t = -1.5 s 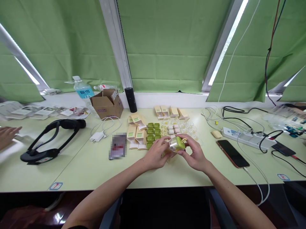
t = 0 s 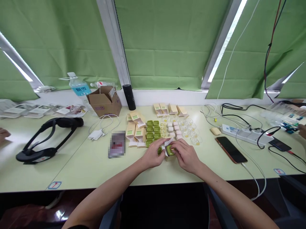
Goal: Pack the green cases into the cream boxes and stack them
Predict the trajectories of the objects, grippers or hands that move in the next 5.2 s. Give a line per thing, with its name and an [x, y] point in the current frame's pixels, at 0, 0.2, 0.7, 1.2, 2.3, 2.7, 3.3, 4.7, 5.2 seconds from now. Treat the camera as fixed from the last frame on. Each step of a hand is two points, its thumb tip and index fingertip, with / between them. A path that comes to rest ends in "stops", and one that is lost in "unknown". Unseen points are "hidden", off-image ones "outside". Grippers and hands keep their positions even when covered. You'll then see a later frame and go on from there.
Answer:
cream box: [169, 152] [169, 152] [172, 153] [171, 152] [172, 153] [171, 153] [171, 153] hidden [148, 109]
left hand: [164, 151]/[172, 139] [163, 150]/[171, 139] [164, 146]/[170, 144] [167, 148]/[168, 142] [165, 153]/[167, 156] [165, 156]/[166, 158] [163, 153]/[169, 147] unknown
right hand: [174, 151]/[171, 151] [173, 148]/[171, 151] [180, 143]/[177, 143] [175, 148]/[173, 141] [178, 154]/[172, 154] [178, 158]/[171, 156] [174, 157]/[172, 145] [180, 133]/[178, 126] [179, 136]/[175, 128]

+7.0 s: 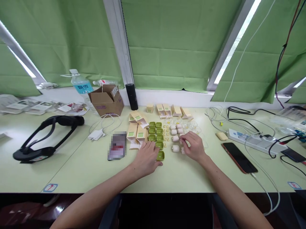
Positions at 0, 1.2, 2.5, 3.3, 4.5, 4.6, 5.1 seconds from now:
green square case lid: [160, 155] [156, 127] [163, 133] [165, 137] [165, 135] stops
small yellow ring hook: hidden hidden [171, 136] [167, 136] hidden hidden [164, 131]
left hand: [161, 162]/[158, 154] [159, 131]/[157, 121] [163, 137]/[165, 129] [165, 141]/[168, 131] [167, 140]/[167, 131] [166, 139]/[165, 130] [168, 139]/[162, 133]
right hand: [183, 139]/[180, 140] [169, 141]/[168, 142] [173, 136]/[169, 136] [170, 137]/[165, 137] [169, 137]/[165, 138] [170, 137]/[165, 135] [167, 138]/[167, 129]

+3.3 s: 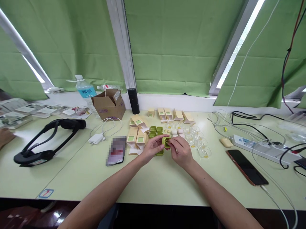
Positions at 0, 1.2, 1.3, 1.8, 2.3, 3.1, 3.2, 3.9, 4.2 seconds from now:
small yellow ring hook: [168, 141] hidden hidden [165, 136] [162, 138] hidden hidden hidden hidden
left hand: [166, 146]/[169, 136] [167, 146]/[168, 136] [167, 144]/[166, 135] [169, 145]/[163, 139] [164, 137]/[161, 140] [163, 139]/[168, 139] stops
right hand: [171, 143]/[166, 143] [170, 142]/[166, 144] [171, 142]/[166, 141] [168, 144]/[168, 134] [167, 144]/[168, 136] [167, 145]/[164, 141] stops

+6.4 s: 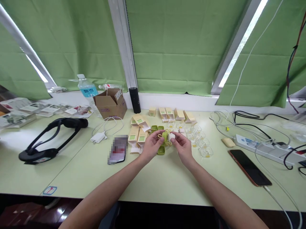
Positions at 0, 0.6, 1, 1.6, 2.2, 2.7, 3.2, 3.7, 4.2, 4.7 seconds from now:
white cylindrical insert: [171, 137] [170, 138] [170, 138] [170, 138] [166, 136] [166, 141] stops
left hand: [165, 137]/[165, 131] [166, 139]/[166, 132] [166, 140]/[167, 133] [169, 146]/[169, 133] [166, 140]/[164, 129] [168, 141]/[171, 135] stops
right hand: [171, 138]/[170, 133] [170, 139]/[169, 136] [170, 139]/[169, 136] [169, 140]/[168, 137] [168, 145]/[169, 134] [169, 144]/[165, 137] stops

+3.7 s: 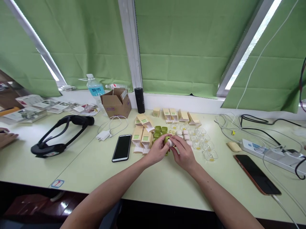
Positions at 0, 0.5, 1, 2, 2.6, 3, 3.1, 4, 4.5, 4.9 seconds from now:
green square case lid: [167, 139] [167, 139] [167, 140] [166, 140] [166, 140] [168, 139] [167, 138] [164, 134] [163, 131] [169, 138]
white cylindrical insert: [170, 142] [170, 143] [170, 142] [169, 142] [169, 142] [171, 141] [170, 139] [167, 136] [166, 134] [172, 142]
clear plastic cover: [210, 155] [210, 155] [210, 155] [210, 155] [210, 155] [210, 155] [210, 155] [209, 151] [177, 140] [175, 145]
left hand: [173, 141]/[173, 136] [173, 142]/[173, 137] [172, 142]/[172, 136] [171, 143]/[173, 138] [171, 142]/[173, 139] [168, 141]/[172, 136] [167, 139]/[171, 136] [164, 136]/[167, 130] [164, 136]/[162, 126] [169, 143]/[169, 131]
right hand: [173, 146]/[169, 137] [173, 146]/[169, 138] [173, 146]/[170, 137] [171, 148]/[169, 136] [171, 148]/[170, 136] [172, 146]/[171, 134] [172, 145]/[172, 133] [208, 155]/[210, 157] [179, 141]/[178, 133] [178, 145]/[175, 137]

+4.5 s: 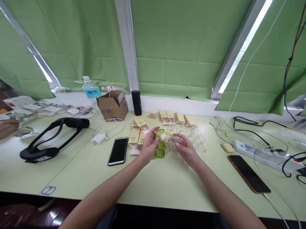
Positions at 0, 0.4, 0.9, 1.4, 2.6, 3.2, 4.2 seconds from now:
green square case lid: [160, 134] [166, 140] [168, 142] [168, 143] [172, 141] [172, 146] [172, 157]
small yellow ring hook: hidden [162, 137] [166, 139] [167, 141] [172, 136] [172, 140] [171, 155]
white cylindrical insert: [163, 137] [169, 144] hidden hidden hidden hidden hidden
clear plastic cover: [173, 142] [171, 147] [172, 148] [171, 147] [172, 146] [173, 151] [172, 162]
left hand: [160, 138]/[159, 128] [166, 145]/[166, 134] [168, 147]/[168, 135] [168, 144]/[167, 137] [168, 149]/[167, 139] [168, 150]/[170, 142] [165, 130]/[165, 122]
right hand: [175, 143]/[175, 135] [174, 147]/[171, 139] [175, 147]/[172, 138] [172, 150]/[174, 138] [175, 145]/[176, 137] [172, 148]/[176, 142] [173, 149]/[172, 145]

